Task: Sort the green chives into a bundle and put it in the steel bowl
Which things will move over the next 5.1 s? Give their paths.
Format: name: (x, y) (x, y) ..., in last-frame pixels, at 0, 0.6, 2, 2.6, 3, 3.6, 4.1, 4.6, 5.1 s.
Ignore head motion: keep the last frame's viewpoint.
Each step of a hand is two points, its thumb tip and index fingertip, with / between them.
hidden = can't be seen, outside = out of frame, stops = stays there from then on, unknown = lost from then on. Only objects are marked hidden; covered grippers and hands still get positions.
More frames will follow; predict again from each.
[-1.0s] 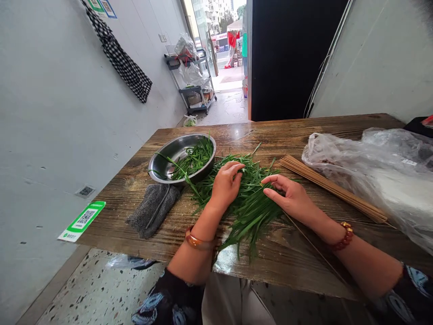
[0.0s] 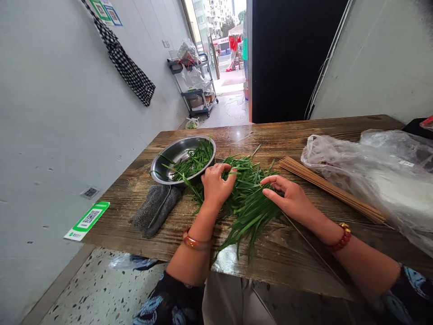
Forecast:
left hand: (233, 171)/(232, 171) (240, 186)/(240, 183) (245, 186)/(243, 176) (237, 175)/(238, 176) (239, 172)/(241, 169) (242, 182)/(242, 180) (228, 178)/(236, 175) (244, 175)/(245, 172) (240, 182)/(246, 178)

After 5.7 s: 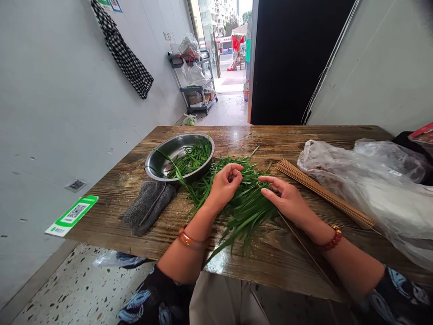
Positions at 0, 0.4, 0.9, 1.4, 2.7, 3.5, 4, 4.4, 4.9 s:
left hand: (243, 176)/(243, 171) (246, 181)/(252, 182) (249, 187)/(253, 189) (253, 184)/(254, 185) (255, 190)/(257, 191) (233, 172)/(236, 171) (234, 181)/(236, 183) (237, 176)/(238, 180) (242, 181)/(246, 180)

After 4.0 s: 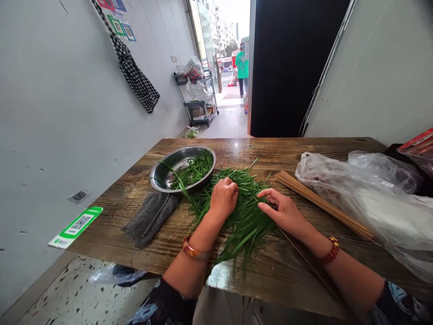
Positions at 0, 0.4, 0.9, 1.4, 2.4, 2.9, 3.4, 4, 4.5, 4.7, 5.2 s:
left hand: (235, 192)/(237, 194) (237, 187)/(239, 191) (243, 192)/(246, 191) (233, 184)/(234, 171) (233, 186)/(239, 176) (238, 192)/(239, 188) (229, 183)/(231, 173) (235, 184)/(237, 186) (228, 184)/(229, 176) (230, 184)/(235, 180) (236, 188)/(238, 190)

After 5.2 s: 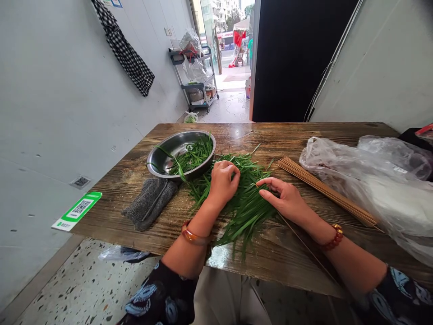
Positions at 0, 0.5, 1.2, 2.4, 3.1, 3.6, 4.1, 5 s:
left hand: (237, 174)/(239, 176) (240, 176)/(243, 169) (245, 179)/(247, 180) (244, 182)/(246, 185) (245, 180)/(249, 178) (251, 182)/(252, 184) (251, 183)/(255, 185) (252, 186)/(257, 188)
right hand: (260, 192)/(257, 187) (260, 191)/(257, 187) (262, 190)/(259, 186) (261, 191)/(258, 187) (262, 190)/(259, 186) (263, 189)/(259, 186) (263, 189)/(259, 186) (263, 189)/(262, 171)

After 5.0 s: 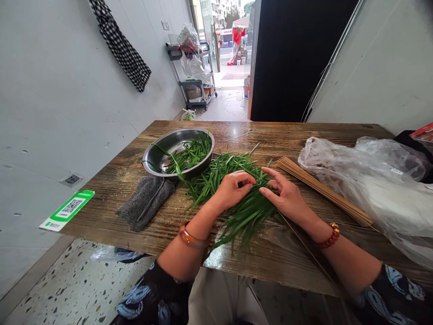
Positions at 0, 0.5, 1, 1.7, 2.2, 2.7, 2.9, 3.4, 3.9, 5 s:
left hand: (251, 186)/(256, 188) (248, 177)/(252, 178) (249, 181)/(255, 173) (246, 176)/(248, 177) (250, 178)/(249, 183) (249, 181)/(248, 185) (249, 182)/(247, 186) (247, 180)/(248, 183) (245, 176)/(247, 180) (253, 181)/(253, 186)
right hand: (261, 188)/(261, 170) (261, 190)/(257, 179) (262, 186)/(260, 184) (261, 188)/(259, 183) (261, 187)/(258, 177) (262, 186)/(259, 183) (263, 186)/(259, 183) (262, 186)/(259, 182) (263, 185)/(261, 170) (262, 187)/(257, 183)

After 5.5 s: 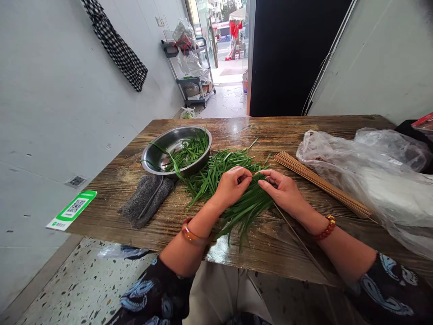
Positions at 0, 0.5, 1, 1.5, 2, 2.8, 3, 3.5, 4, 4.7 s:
bundle of green chives: (250, 199) (249, 200) (250, 200) (250, 200) (250, 200) (252, 196) (241, 184) (245, 185) (248, 185) (268, 163)
left hand: (250, 178)/(251, 182) (245, 175)/(248, 178) (246, 177)/(249, 179) (248, 178)/(251, 180) (250, 179)/(252, 182) (257, 182)/(242, 190) (243, 168)/(237, 175) (243, 168)/(233, 180) (248, 171)/(238, 182) (256, 181)/(256, 179)
right hand: (259, 182)/(255, 177) (258, 184)/(255, 179) (258, 184)/(256, 179) (258, 183)/(256, 176) (259, 183)/(256, 167) (269, 172)/(261, 165) (265, 176)/(258, 170) (267, 176)/(261, 176) (269, 173)/(262, 177) (294, 156)/(287, 157)

